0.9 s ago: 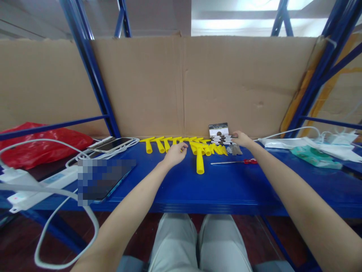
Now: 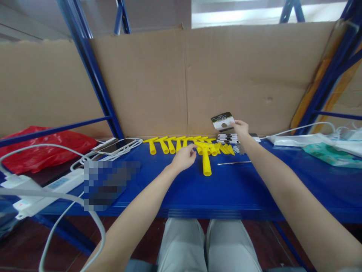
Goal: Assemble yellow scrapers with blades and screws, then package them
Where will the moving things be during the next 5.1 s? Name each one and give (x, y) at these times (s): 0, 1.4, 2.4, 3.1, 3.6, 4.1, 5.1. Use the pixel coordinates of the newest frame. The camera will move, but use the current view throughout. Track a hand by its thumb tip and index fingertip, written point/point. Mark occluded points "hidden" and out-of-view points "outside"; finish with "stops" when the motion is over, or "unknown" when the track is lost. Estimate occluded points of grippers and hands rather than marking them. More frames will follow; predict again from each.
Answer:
yellow scraper with fitted blade: (206, 159) (178, 140) (188, 141) (198, 144) (215, 158) (221, 161) (221, 162)
black and white packaging card: (223, 122) (212, 138) (207, 145) (203, 144) (206, 141) (209, 138) (208, 140)
left hand: (194, 153)/(198, 149) (176, 132)/(178, 137) (193, 135)/(194, 140) (193, 135)/(191, 137) (197, 139)/(199, 139) (195, 134)/(205, 138) (202, 144)/(195, 135)
right hand: (230, 122)/(231, 121) (221, 139)/(225, 142) (217, 146)/(221, 149) (215, 145)/(220, 149) (215, 142)/(219, 146) (217, 139)/(223, 144) (217, 140)/(221, 142)

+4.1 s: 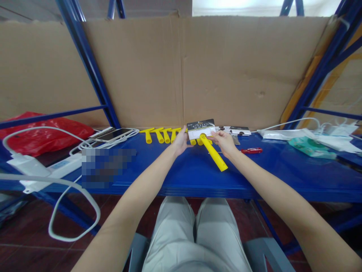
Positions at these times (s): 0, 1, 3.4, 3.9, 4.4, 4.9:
yellow scraper with fitted blade: (211, 150) (210, 151) hidden (293, 141) (294, 143) (295, 145)
black and white packaging card: (201, 129) (201, 131) hidden (290, 121) (284, 126) (278, 131)
left hand: (189, 125)/(198, 129) (195, 134)/(189, 127) (205, 143)/(201, 137) (206, 145)/(203, 138) (210, 146)/(206, 140) (210, 147)/(207, 141)

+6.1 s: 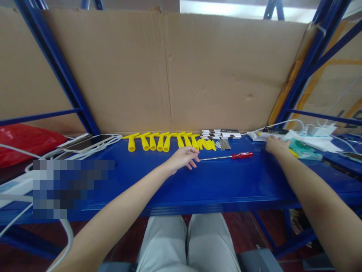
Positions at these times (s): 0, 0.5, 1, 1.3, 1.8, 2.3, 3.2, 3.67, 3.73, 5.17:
yellow scraper handle: (167, 142) (167, 142) (167, 142) (167, 142) (172, 130) (183, 107) (206, 138) (198, 148) (197, 149) (176, 155)
left hand: (198, 155)/(199, 153) (187, 151)/(190, 152) (169, 144)/(165, 140) (172, 146)/(165, 144) (166, 130)/(168, 137) (171, 124)/(178, 123) (192, 144)/(194, 139) (192, 154)/(199, 143) (192, 154)/(200, 144) (178, 156)/(187, 148)
right hand: (269, 142)/(266, 140) (245, 129)/(243, 128) (227, 140)/(223, 138) (225, 140)/(221, 139) (226, 140)/(222, 138) (227, 140)/(222, 138) (225, 127)/(219, 134) (206, 139)/(204, 142) (203, 140)/(202, 143) (221, 148)/(225, 144)

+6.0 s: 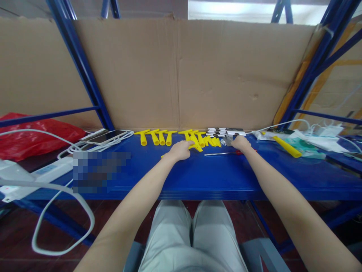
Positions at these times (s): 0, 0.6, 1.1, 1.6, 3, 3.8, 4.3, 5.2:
metal scraper blade: (230, 141) (204, 138) (200, 142) (201, 139) (220, 145) (214, 148) stops
left hand: (186, 151)/(194, 144) (188, 150)/(194, 143) (189, 148)/(196, 140) (190, 147)/(198, 139) (191, 149)/(200, 145) (195, 151)/(204, 147) (197, 152)/(206, 148) (199, 151)/(210, 148)
right hand: (229, 143)/(234, 141) (211, 139)/(213, 142) (206, 148)/(209, 152) (206, 148)/(208, 151) (214, 133)/(219, 136) (210, 137)/(212, 139) (210, 136)/(215, 140) (207, 135)/(212, 139)

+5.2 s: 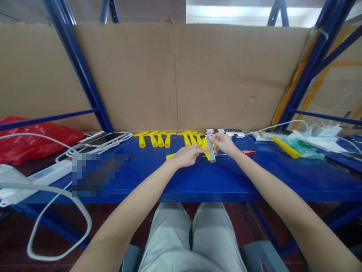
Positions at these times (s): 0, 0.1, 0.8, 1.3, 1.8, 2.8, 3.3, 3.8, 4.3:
metal scraper blade: (211, 150) (210, 149) (205, 145) (205, 146) (201, 142) (200, 144) (202, 146) stops
small yellow clamp plate: hidden hidden hidden hidden hidden (213, 142) (214, 143) (215, 141) (219, 138)
left hand: (198, 153)/(209, 149) (197, 153)/(208, 149) (194, 150)/(202, 145) (194, 151)/(203, 146) (192, 148)/(199, 142) (191, 150)/(198, 141) (192, 151)/(200, 143) stops
right hand: (205, 137)/(211, 140) (205, 137)/(210, 140) (203, 152)/(207, 153) (203, 154)/(208, 154) (207, 146)/(210, 149) (212, 144)/(216, 143) (216, 148)/(218, 146) (216, 147)/(218, 143) (224, 135)/(224, 137)

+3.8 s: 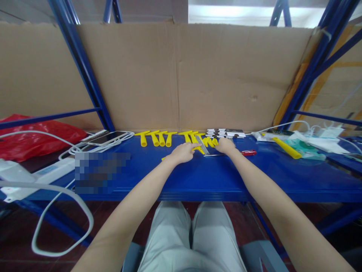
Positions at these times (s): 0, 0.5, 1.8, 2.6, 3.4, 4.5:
yellow scraper handle: (186, 151) (186, 152) (186, 151) (186, 152) (177, 157) (179, 157)
metal scraper blade: (203, 145) (203, 146) (203, 144) (203, 145) (195, 157) (199, 160)
small yellow clamp plate: (216, 141) (220, 138) (210, 141) (207, 139) (205, 142) (197, 154)
left hand: (193, 151)/(200, 144) (194, 151)/(202, 143) (193, 150)/(200, 142) (194, 151)/(201, 144) (187, 160)/(195, 157) (188, 160)/(191, 152)
right hand: (217, 147)/(218, 143) (225, 135)/(225, 137) (209, 139)/(210, 137) (206, 135)/(211, 138) (204, 140)/(208, 141) (195, 151)/(202, 153)

